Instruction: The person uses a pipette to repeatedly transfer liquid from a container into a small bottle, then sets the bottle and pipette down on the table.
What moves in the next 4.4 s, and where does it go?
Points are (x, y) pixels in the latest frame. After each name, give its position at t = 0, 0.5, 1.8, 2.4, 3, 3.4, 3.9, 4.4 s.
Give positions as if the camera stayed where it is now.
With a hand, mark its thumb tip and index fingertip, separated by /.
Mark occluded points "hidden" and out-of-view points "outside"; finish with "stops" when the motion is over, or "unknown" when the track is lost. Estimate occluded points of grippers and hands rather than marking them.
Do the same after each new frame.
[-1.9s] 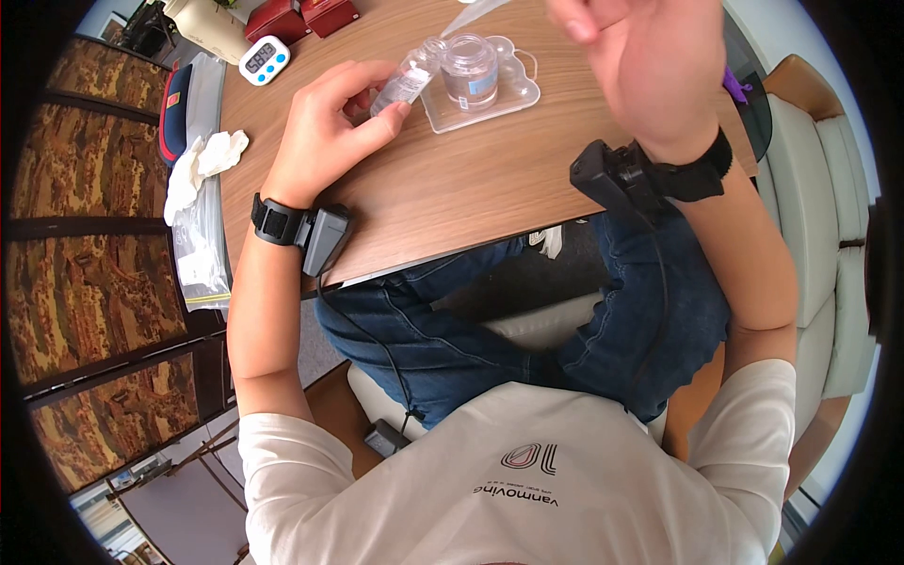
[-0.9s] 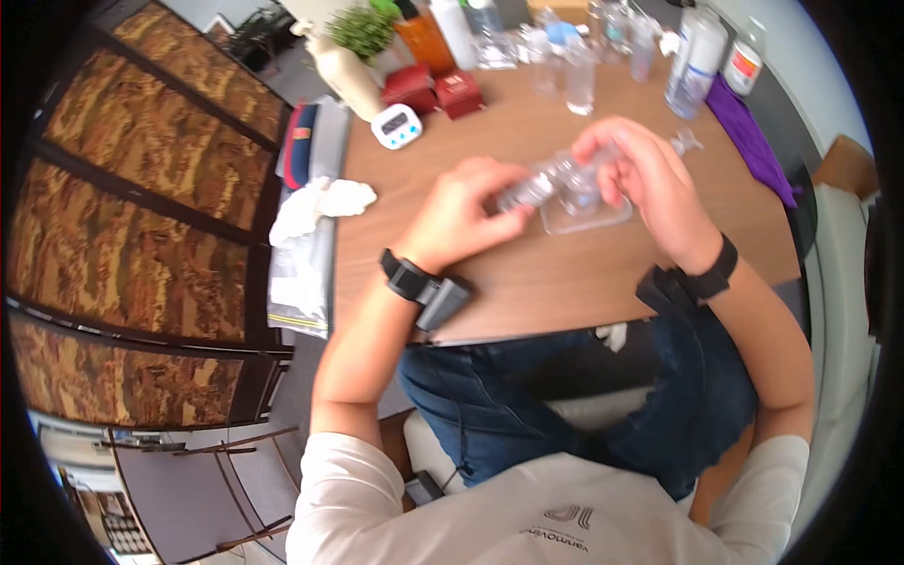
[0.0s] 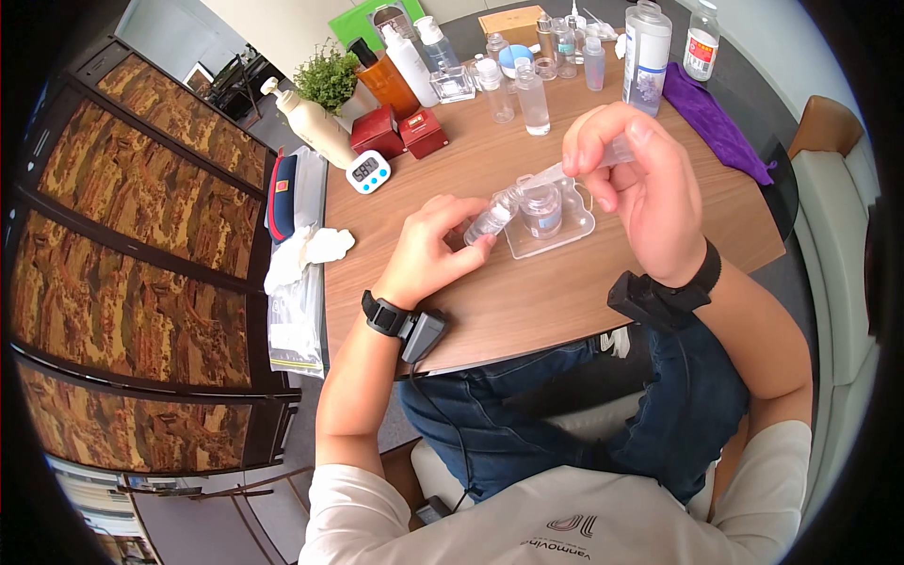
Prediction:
translucent plastic pipette: (568, 168) (580, 154) (582, 150) (570, 164) (543, 185) (547, 183) (557, 174) (570, 159)
right hand: (636, 120)/(585, 159) (645, 107)/(599, 145) (628, 99)/(585, 143) (629, 103)/(580, 149) (543, 148)/(533, 180) (549, 143)/(534, 183) (574, 128)/(547, 167) (637, 96)/(579, 138)

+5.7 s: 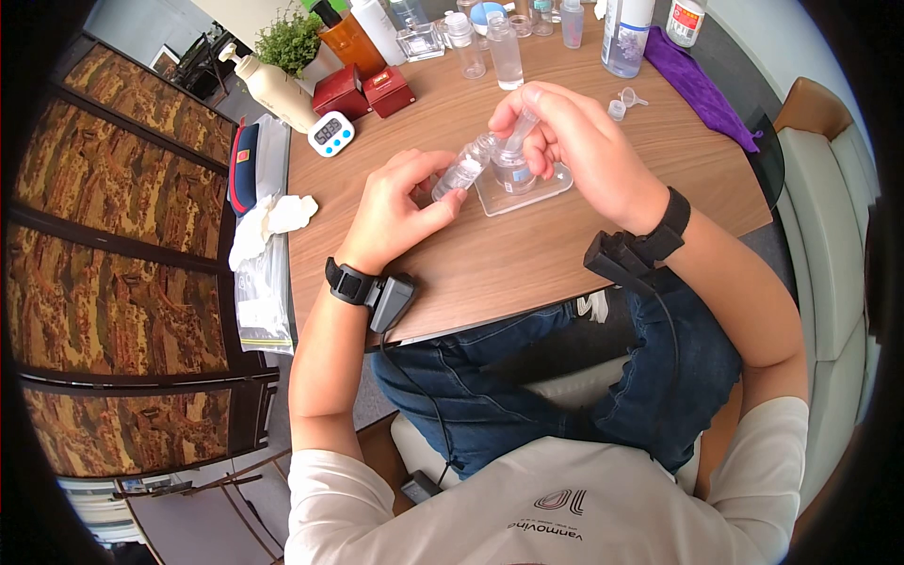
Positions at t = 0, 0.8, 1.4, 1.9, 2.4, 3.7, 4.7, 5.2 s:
translucent plastic pipette: (520, 133) (555, 95) (549, 104) (555, 105) (515, 136) (558, 108) (513, 125) (516, 124)
right hand: (531, 87)/(505, 132) (630, 41)/(570, 80) (629, 39)/(558, 84) (603, 39)/(552, 87) (527, 91)/(498, 127) (629, 59)/(571, 86) (517, 112)/(510, 117) (541, 76)/(509, 113)

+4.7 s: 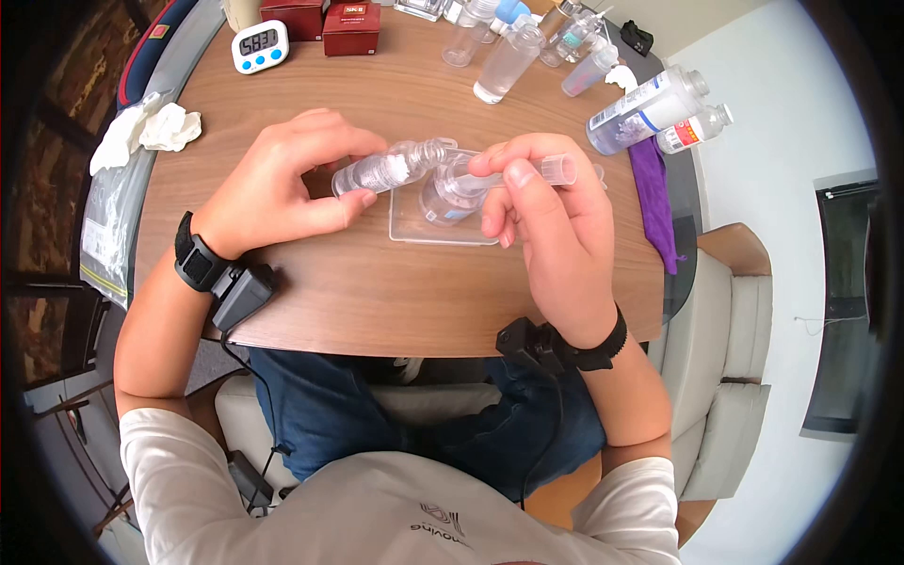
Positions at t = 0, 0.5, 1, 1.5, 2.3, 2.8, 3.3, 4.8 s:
translucent plastic pipette: (501, 175) (504, 175) (584, 193) (567, 194) (501, 182) (559, 187) (577, 185) (496, 188)
right hand: (518, 165)/(501, 162) (574, 144)/(501, 155) (737, 230)/(669, 225) (751, 238)/(641, 212) (587, 150)/(498, 163) (692, 183)/(616, 179) (723, 209)/(644, 196) (561, 156)/(489, 173)

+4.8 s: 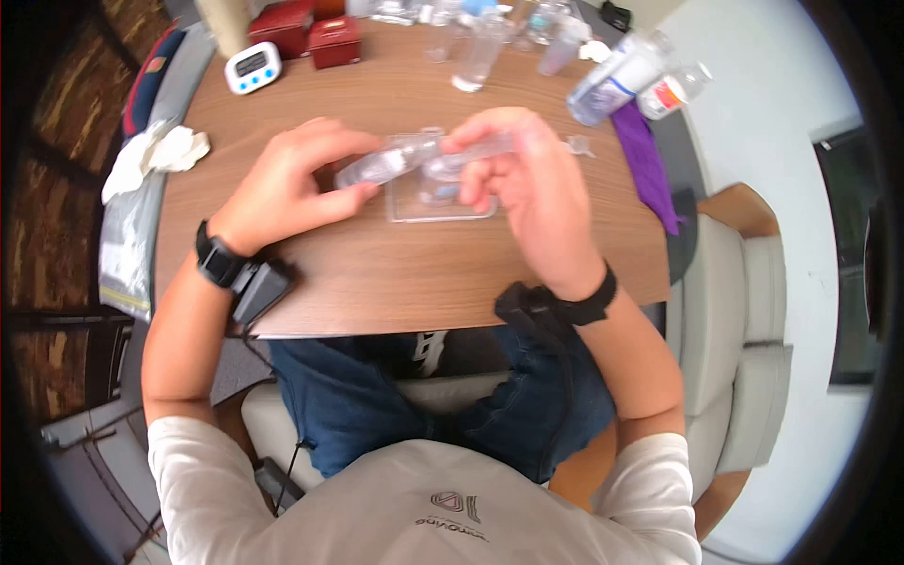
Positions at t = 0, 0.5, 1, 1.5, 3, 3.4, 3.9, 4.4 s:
translucent plastic pipette: (473, 153) (559, 145) (546, 144) (486, 157) (561, 148) (556, 147) (481, 149) (483, 151)
right hand: (525, 116)/(466, 142) (669, 127)/(592, 136) (680, 144)/(590, 141) (539, 112)/(478, 145) (692, 148)/(594, 146) (702, 139)/(617, 151) (551, 102)/(472, 140) (537, 108)/(476, 141)

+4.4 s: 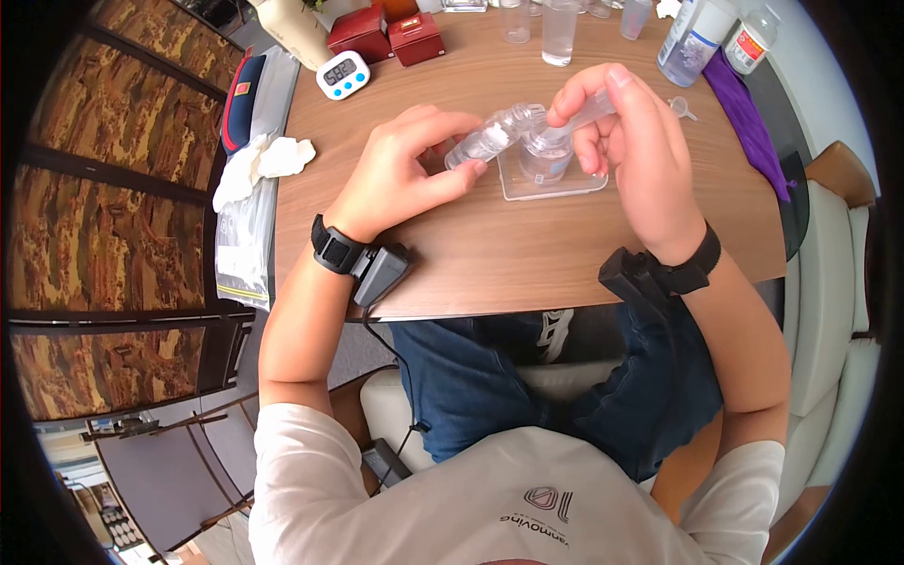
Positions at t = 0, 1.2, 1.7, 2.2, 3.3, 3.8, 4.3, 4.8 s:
translucent plastic pipette: (576, 119) (644, 97) (577, 120) (575, 120) (646, 95) (646, 96) (612, 110) (582, 117)
right hand: (618, 67)/(568, 109) (773, 82)/(690, 85) (614, 58)/(562, 116) (609, 73)/(562, 116) (770, 85)/(702, 91) (771, 84)/(702, 92) (700, 67)/(621, 94) (619, 65)/(562, 113)

